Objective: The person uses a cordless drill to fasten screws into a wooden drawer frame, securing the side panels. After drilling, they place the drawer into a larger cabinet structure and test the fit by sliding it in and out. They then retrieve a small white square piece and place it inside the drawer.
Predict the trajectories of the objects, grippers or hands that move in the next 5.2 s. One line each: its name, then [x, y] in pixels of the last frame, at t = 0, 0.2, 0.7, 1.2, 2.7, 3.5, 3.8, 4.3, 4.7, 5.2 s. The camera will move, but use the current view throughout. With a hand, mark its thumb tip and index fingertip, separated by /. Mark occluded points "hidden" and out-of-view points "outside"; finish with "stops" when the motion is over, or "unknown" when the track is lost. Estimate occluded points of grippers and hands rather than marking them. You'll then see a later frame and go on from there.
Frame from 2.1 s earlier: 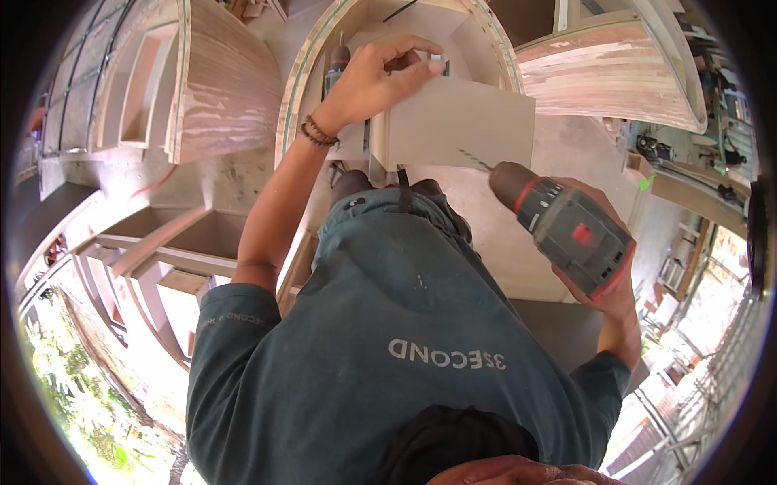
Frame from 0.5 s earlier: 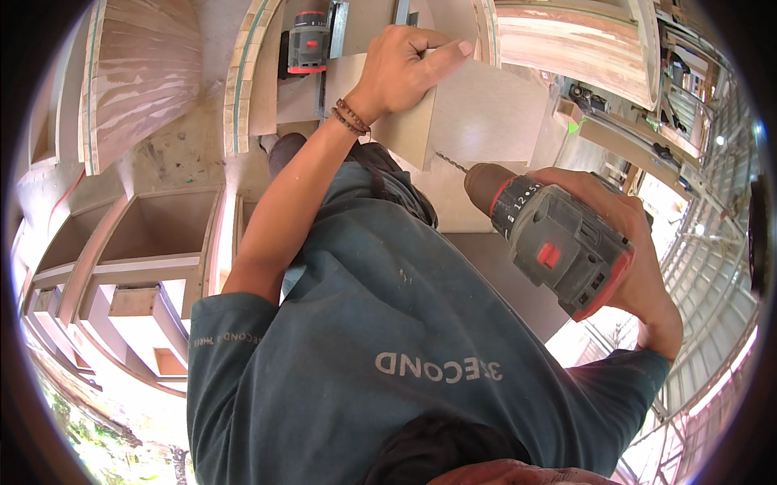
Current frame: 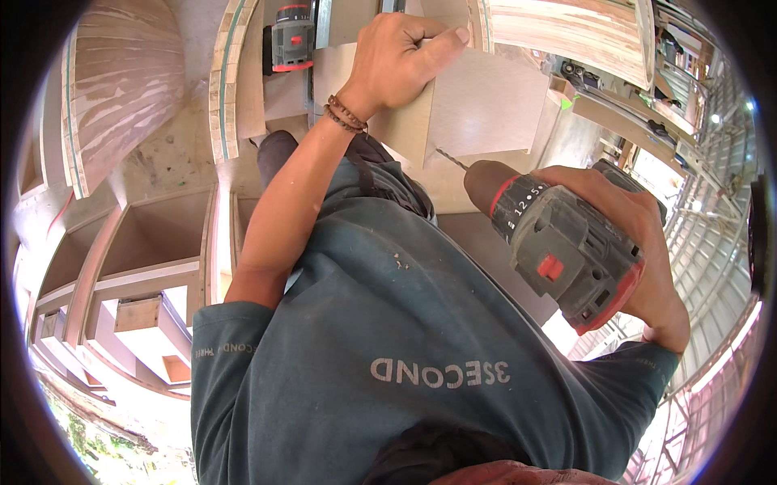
grey and red cordless drill with twist bit: [552, 240] [553, 240] [533, 225] [568, 247] hidden [530, 212] [576, 239] [552, 235] [548, 204] [516, 196]
left hand: [464, 43]/[451, 51] [460, 37]/[424, 53] [467, 47]/[449, 55] [467, 54]/[440, 63] [464, 44]/[431, 60] [465, 47]/[420, 64] [464, 51]/[425, 62] [457, 51]/[426, 67] [449, 45]/[416, 60] [432, 40]/[414, 56]
right hand: [552, 253]/[542, 187] [551, 252]/[541, 186] [538, 245]/[528, 177] [558, 266]/[553, 192] unknown

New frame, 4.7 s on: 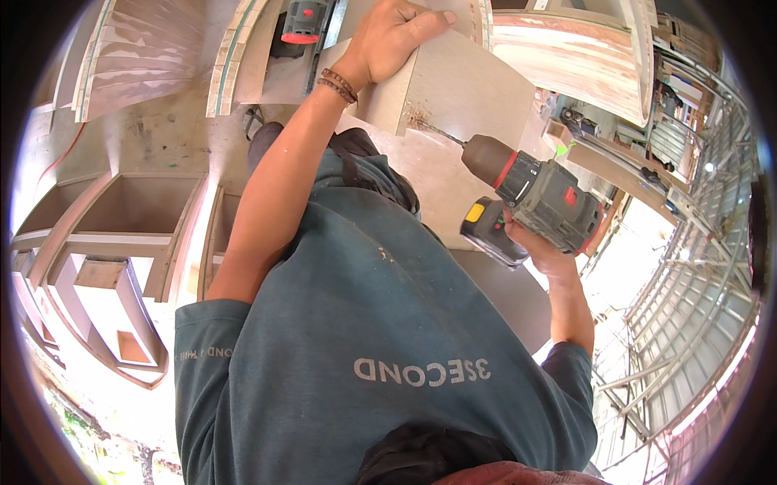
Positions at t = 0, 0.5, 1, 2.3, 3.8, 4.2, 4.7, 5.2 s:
grey and red cordless drill with twist bit: [537, 198] [503, 189] [518, 179] [467, 88] [520, 96] [530, 121] [535, 133] [517, 106]
plywood drawer box: [437, 80] [439, 80] [439, 78] [419, 84] [420, 77] stops
left hand: [441, 20]/[411, 38] [427, 15]/[410, 35] [430, 22]/[411, 31] [457, 21]/[438, 33] [432, 24]/[452, 16] [438, 23]/[449, 21] [438, 19]/[450, 17] [437, 26]/[447, 24]
right hand: [503, 229]/[509, 204] [470, 220]/[474, 197] [499, 216]/[512, 163] [521, 108]/[479, 34] [561, 142]/[529, 49] [545, 163]/[514, 102] [548, 176]/[518, 106] [538, 153]/[494, 81]

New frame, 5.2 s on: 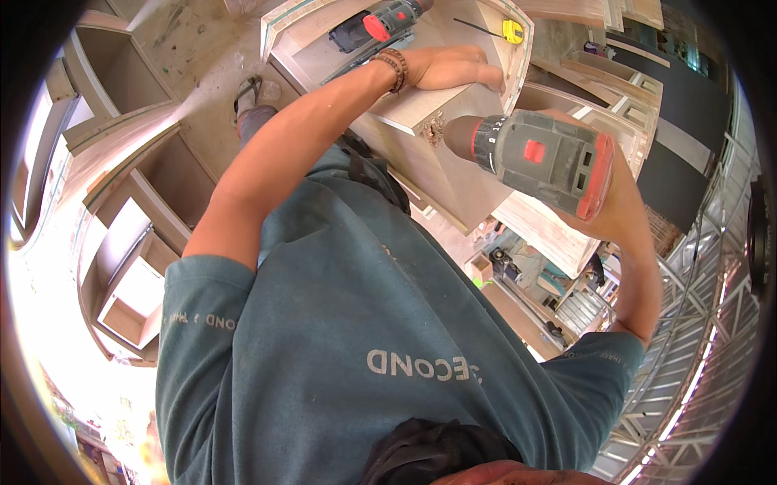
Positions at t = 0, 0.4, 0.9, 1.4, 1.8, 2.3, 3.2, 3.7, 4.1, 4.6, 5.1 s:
grey and red cordless drill with twist bit: [534, 155] [526, 189] [539, 177] [527, 202] [524, 210] [520, 205] [537, 292] [500, 330] [510, 318] stops
plywood drawer box: [439, 121] [431, 123] [435, 129] [435, 131] [436, 129] [434, 128] [443, 143] [439, 151] [439, 151] [440, 164] [437, 169]
left hand: [488, 87]/[490, 95] [482, 88]/[494, 94] [494, 93]/[491, 93] [500, 96]/[484, 99] [496, 98]/[481, 104] [495, 93]/[463, 95] [485, 80]/[474, 65] [388, 127]/[420, 82] [438, 99]/[457, 99] [515, 166]/[488, 138] [511, 171]/[477, 141]
right hand: [532, 202]/[527, 129] [519, 234]/[520, 169] [538, 230]/[531, 139] [522, 244]/[524, 160] [518, 258]/[525, 175] [518, 252]/[523, 177] [521, 315]/[548, 278] [474, 338]/[497, 313] [491, 318]/[520, 291] [487, 311]/[506, 281] [493, 314]/[508, 284]

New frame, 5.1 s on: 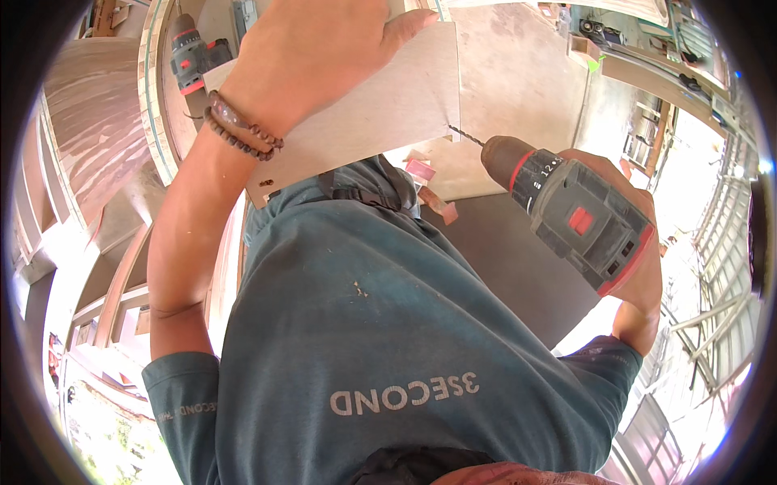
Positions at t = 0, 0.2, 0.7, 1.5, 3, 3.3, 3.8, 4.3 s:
grey and red cordless drill with twist bit: [573, 209] [571, 201] [574, 205] [575, 191] [558, 138] [588, 157] [577, 177] [575, 174]
plywood drawer box: [358, 103] [352, 98] [355, 108] [356, 102] [348, 77] [348, 83] [352, 83] [354, 89]
left hand: [412, 18]/[342, 41] [407, 15]/[341, 38] [417, 31]/[347, 46] [419, 21]/[346, 45] [418, 10]/[348, 20] [414, 13]/[350, 19] [414, 12]/[348, 21] [415, 14]/[345, 25]
right hand: [552, 220]/[553, 161] [555, 220]/[553, 162] [552, 229]/[559, 162] [560, 212]/[564, 151] [560, 187]/[573, 112] [588, 202]/[604, 123] [562, 212]/[561, 140] [559, 211]/[557, 145]

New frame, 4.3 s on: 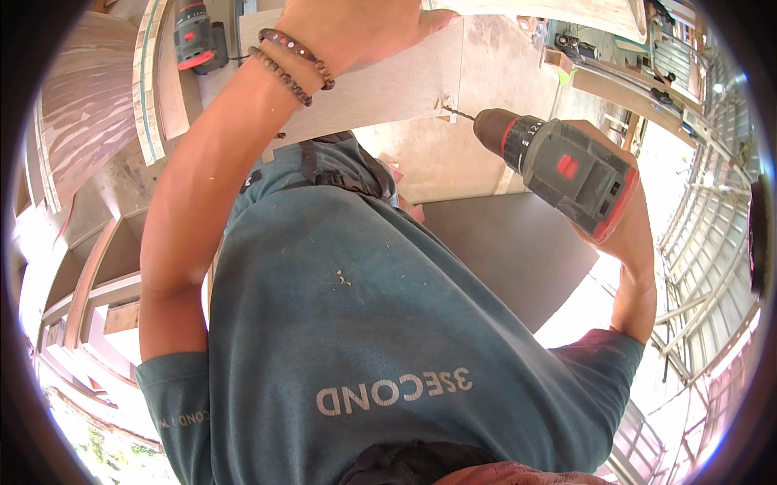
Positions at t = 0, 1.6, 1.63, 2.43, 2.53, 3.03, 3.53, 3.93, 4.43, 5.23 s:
grey and red cordless drill with twist bit: [562, 166] [543, 150] [542, 149] [536, 145] [534, 141] [518, 144] [528, 136] [522, 137] [534, 130] [556, 128]
plywood drawer box: [362, 79] [362, 72] [361, 69] [361, 66] [357, 64] [348, 72] [348, 63] [346, 66] [346, 58] [352, 57]
left hand: [435, 18]/[366, 18] [449, 17]/[378, 19] [452, 16]/[378, 18] [457, 15]/[400, 14] [459, 12]/[406, 10] [465, 21]/[420, 17] [471, 16]/[426, 7] [469, 15]/[427, 5] [466, 14]/[427, 3] [462, 12]/[411, 8]
right hand: [548, 198]/[548, 142] [539, 186]/[536, 125] [539, 187]/[536, 124] [541, 174]/[536, 120] [539, 172]/[535, 115] [533, 178]/[516, 103] [537, 168]/[526, 106] [530, 163]/[519, 103] [557, 163]/[532, 85] [571, 159]/[551, 90]

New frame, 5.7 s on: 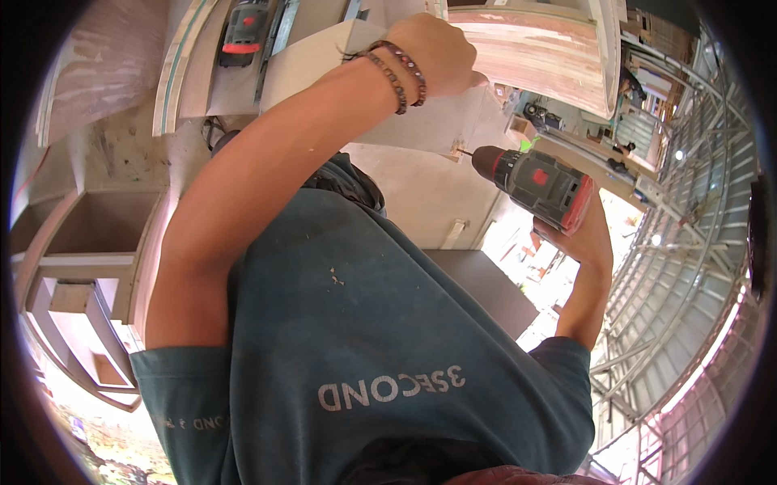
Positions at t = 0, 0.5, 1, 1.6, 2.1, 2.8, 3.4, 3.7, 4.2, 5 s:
grey and red cordless drill with twist bit: [537, 184] [526, 188] [519, 190] [511, 186] [500, 186] [504, 184] [496, 171] [515, 186] [544, 190] [529, 174]
plywood drawer box: [391, 97] [398, 106] [395, 110] [389, 113] [393, 112] [401, 109] [404, 107] [406, 113] [397, 109] [396, 113]
left hand: [480, 82]/[436, 66] [481, 86]/[418, 65] [479, 87]/[416, 66] [457, 83]/[429, 71] [460, 83]/[405, 67] [467, 79]/[412, 67] [476, 82]/[415, 69] [476, 86]/[410, 73] [473, 84]/[402, 64] [478, 86]/[410, 57]
right hand: [532, 221]/[552, 160] [518, 228]/[533, 163] [516, 223]/[537, 168] [503, 220]/[518, 175] [492, 217]/[506, 176] [499, 217]/[510, 169] [493, 205]/[506, 160] [515, 210]/[525, 165] [539, 214]/[536, 171] [536, 197]/[538, 157]

